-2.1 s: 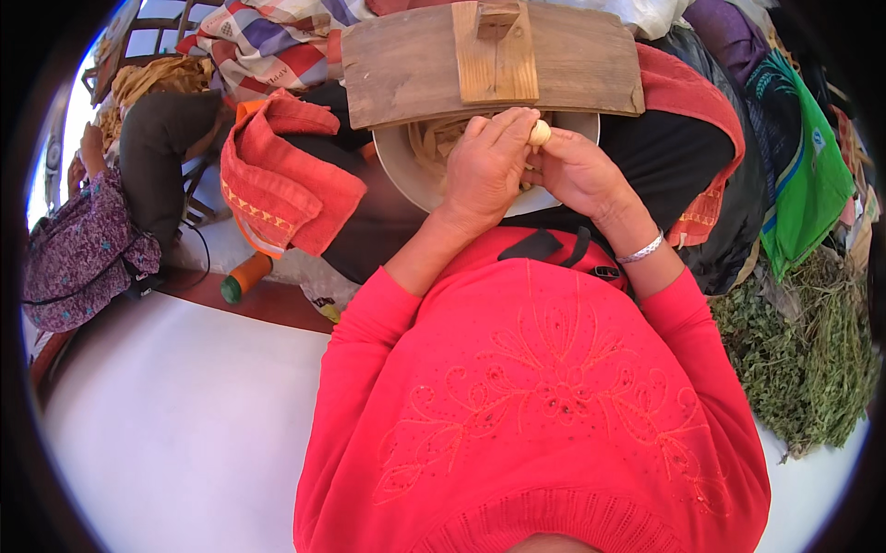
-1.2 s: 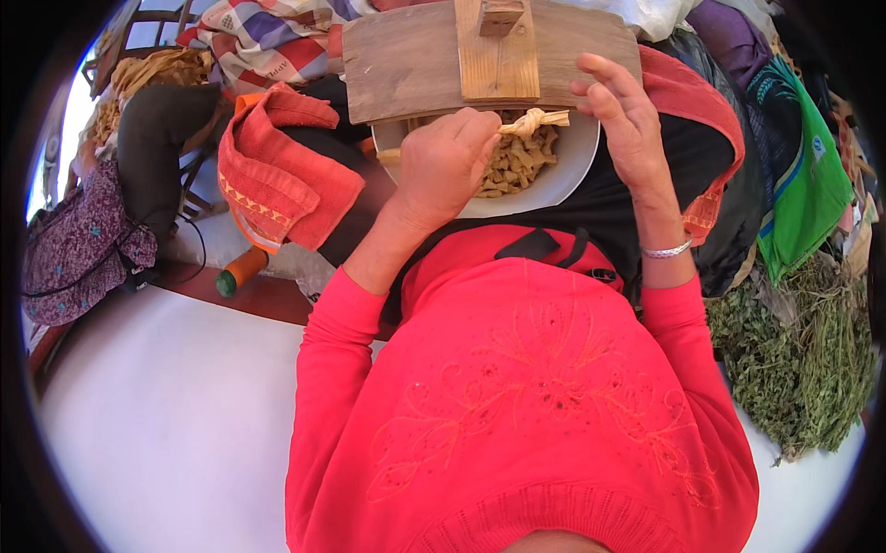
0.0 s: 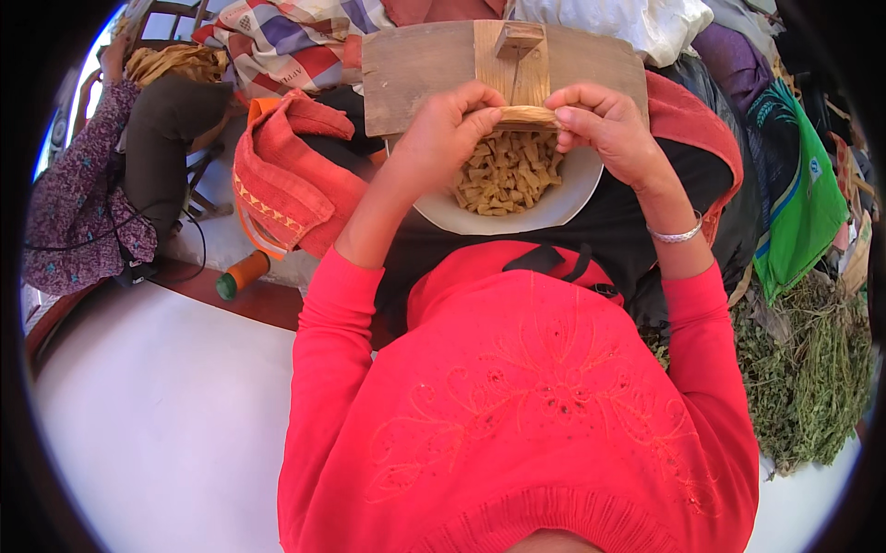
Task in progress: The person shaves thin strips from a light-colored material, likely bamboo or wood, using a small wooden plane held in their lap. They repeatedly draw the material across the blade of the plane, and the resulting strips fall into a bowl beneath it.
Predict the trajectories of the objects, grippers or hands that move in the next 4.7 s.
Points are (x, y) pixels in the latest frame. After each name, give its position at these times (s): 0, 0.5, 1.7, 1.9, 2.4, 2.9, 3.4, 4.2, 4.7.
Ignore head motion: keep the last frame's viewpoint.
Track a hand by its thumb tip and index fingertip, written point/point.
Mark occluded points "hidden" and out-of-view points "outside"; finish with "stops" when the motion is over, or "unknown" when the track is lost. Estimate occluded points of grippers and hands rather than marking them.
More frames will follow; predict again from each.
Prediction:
long pale yellow strip: (523, 116) (514, 88) (567, 151) (550, 163) (541, 173) (552, 142) (534, 159) (525, 100) (475, 83)
left hand: (498, 114)/(500, 112) (485, 74)/(480, 76) (572, 181)/(574, 175) (551, 190)/(553, 194) (528, 182)/(539, 157) (543, 140)/(550, 148) (511, 177)/(507, 167) (499, 102)/(501, 101) (469, 82)/(464, 85)
right hand: (560, 110)/(548, 106) (538, 94)/(533, 90) (570, 150)/(561, 131) (554, 162)/(558, 160) (536, 170)/(520, 188) (562, 145)/(556, 144) (573, 146)/(571, 128) (557, 97)/(549, 95) (548, 108)/(547, 104)

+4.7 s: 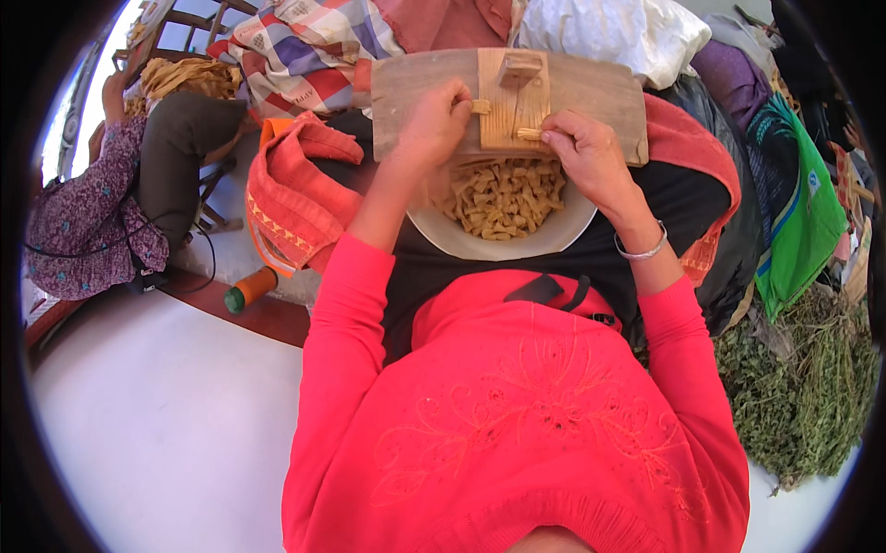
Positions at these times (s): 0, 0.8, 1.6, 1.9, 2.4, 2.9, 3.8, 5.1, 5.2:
long pale yellow strip: (479, 106) (490, 373) (538, 219) (536, 237) (533, 220) (533, 182) (553, 176) (535, 158) (524, 139)
left hand: (473, 105)/(469, 108) (499, 278)/(505, 278) (537, 251)/(540, 240) (517, 243)/(536, 220) (537, 229)/(542, 201) (517, 205)/(518, 192) (542, 184)/(528, 177) (514, 150)/(513, 156) (498, 132)/(500, 135)
right hand: (549, 131)/(549, 127) (505, 365)/(492, 361) (539, 228)/(550, 220) (526, 235)/(522, 246) (530, 224)/(520, 216) (590, 153)/(582, 132) (568, 185)/(555, 177) (565, 145)/(554, 149) (561, 131)/(551, 133)

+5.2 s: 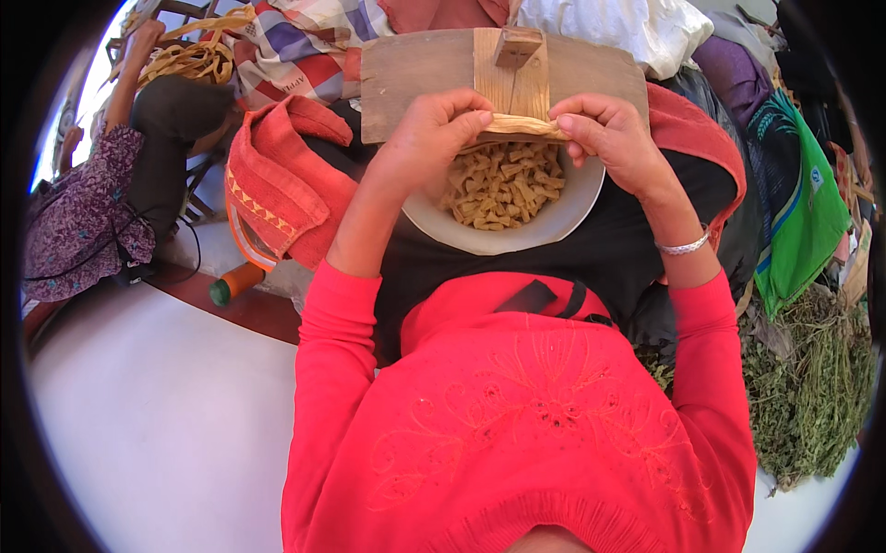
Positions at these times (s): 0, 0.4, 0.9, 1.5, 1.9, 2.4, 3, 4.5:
long pale yellow strip: (521, 126) (510, 97) (515, 157) (481, 428) (496, 165) (531, 208) (547, 178) (506, 127)
left hand: (493, 117)/(494, 122) (480, 84)/(482, 88) (523, 127)/(526, 139) (495, 318)/(503, 268) (518, 201)/(522, 179) (511, 213)/(532, 186) (530, 187)/(530, 195) (489, 116)/(486, 118)
right hand: (559, 118)/(549, 120) (547, 95)/(542, 95) (524, 134)/(535, 118) (529, 402)/(529, 403) (504, 175)/(506, 168) (525, 203)/(510, 214) (561, 169)/(557, 160) (532, 124)/(535, 112)

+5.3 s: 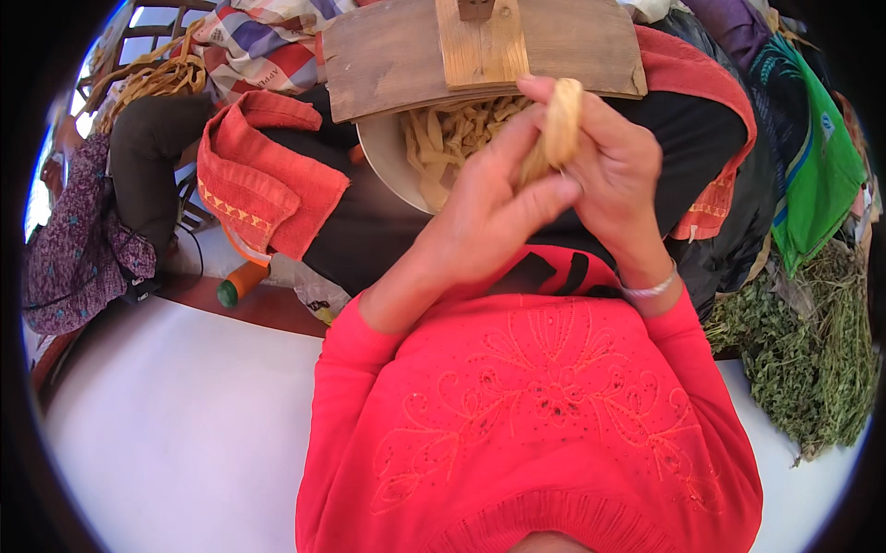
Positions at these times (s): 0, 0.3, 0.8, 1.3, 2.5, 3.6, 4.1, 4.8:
long pale yellow strip: (558, 127) (532, 143) (520, 163) (528, 131) (521, 104) (450, 73) (519, 254) (543, 121)
left hand: (567, 173)/(575, 127) (522, 167)/(525, 152) (503, 169)/(513, 143) (521, 130)/(523, 129) (490, 122)/(487, 114) (437, 64)/(436, 71) (496, 208)/(489, 195) (528, 147)/(536, 124)
right hand: (551, 117)/(529, 91) (531, 141)/(548, 147) (518, 152)/(496, 166) (531, 144)/(530, 138) (548, 117)/(569, 105) (539, 93)/(541, 65) (547, 235)/(543, 231) (535, 122)/(534, 113)

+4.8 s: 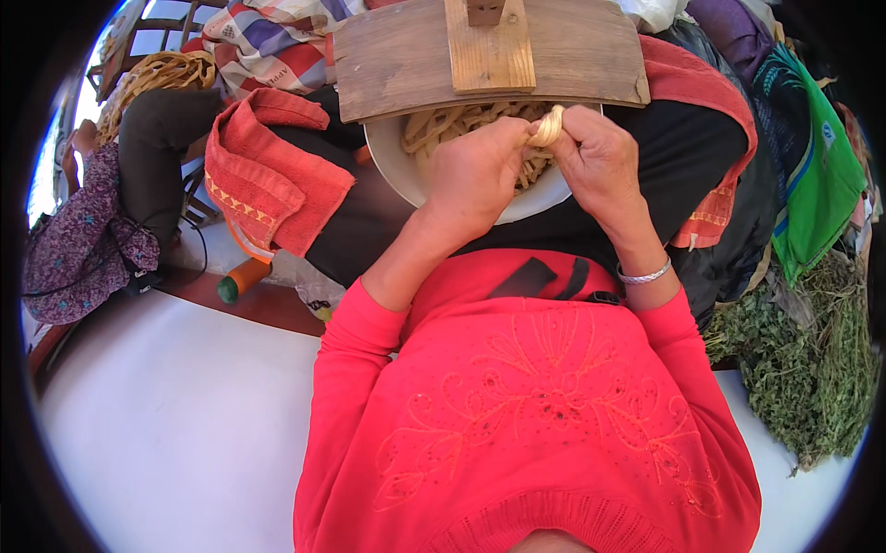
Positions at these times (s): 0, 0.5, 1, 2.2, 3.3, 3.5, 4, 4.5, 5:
long pale yellow strip: (547, 127) (536, 130) (501, 131) (489, 83) (531, 118) (534, 133) (533, 116) (522, 122) (488, 61)
left hand: (532, 152)/(539, 130) (541, 140)/(537, 119) (483, 149)/(475, 136) (482, 84)/(488, 90) (511, 136)/(517, 118) (515, 142)/(523, 121) (515, 118)/(512, 122) (503, 125)/(497, 120) (456, 56)/(458, 55)
right hand: (539, 128)/(538, 119) (534, 135)/(522, 128) (570, 87)/(559, 59) (495, 87)/(496, 76) (522, 118)/(521, 117) (524, 124)/(508, 146) (547, 111)/(542, 102) (528, 112)/(516, 104) (520, 54)/(515, 49)

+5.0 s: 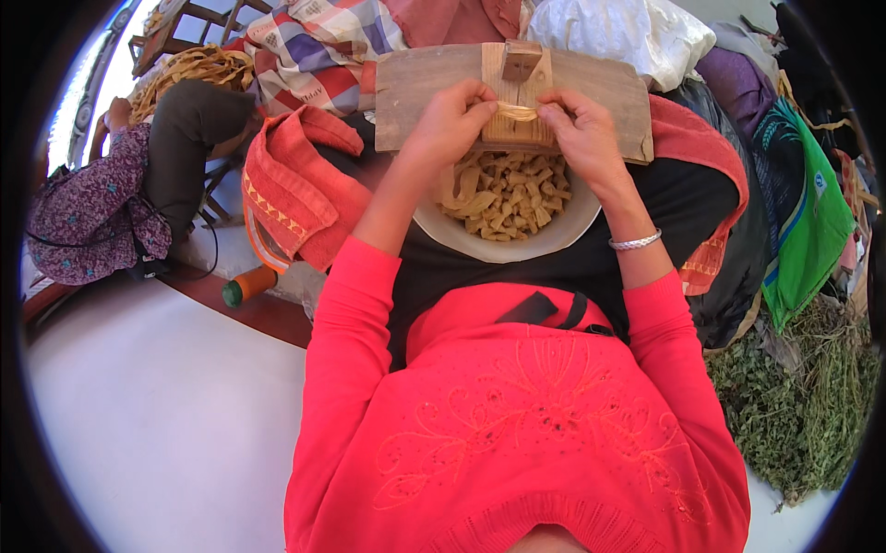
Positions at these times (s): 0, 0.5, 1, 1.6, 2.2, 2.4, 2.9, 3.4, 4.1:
long pale yellow strip: (515, 112) (520, 178) (607, 189) (539, 186) (533, 176) (518, 224) (529, 178) (538, 177) (538, 246)
left hand: (488, 103)/(489, 102) (527, 150)/(539, 159) (537, 168)/(556, 159) (523, 195)/(538, 167) (527, 170)/(538, 172) (513, 208)/(522, 210) (521, 187)/(524, 165) (528, 187)/(527, 149) (588, 328)/(615, 254)
right hand: (544, 108)/(540, 103) (529, 130)/(546, 137) (571, 192)/(542, 165) (533, 179)/(521, 198) (540, 177)/(539, 173) (586, 133)/(583, 135) (532, 191)/(544, 188) (535, 188)/(541, 181) (609, 274)/(594, 278)

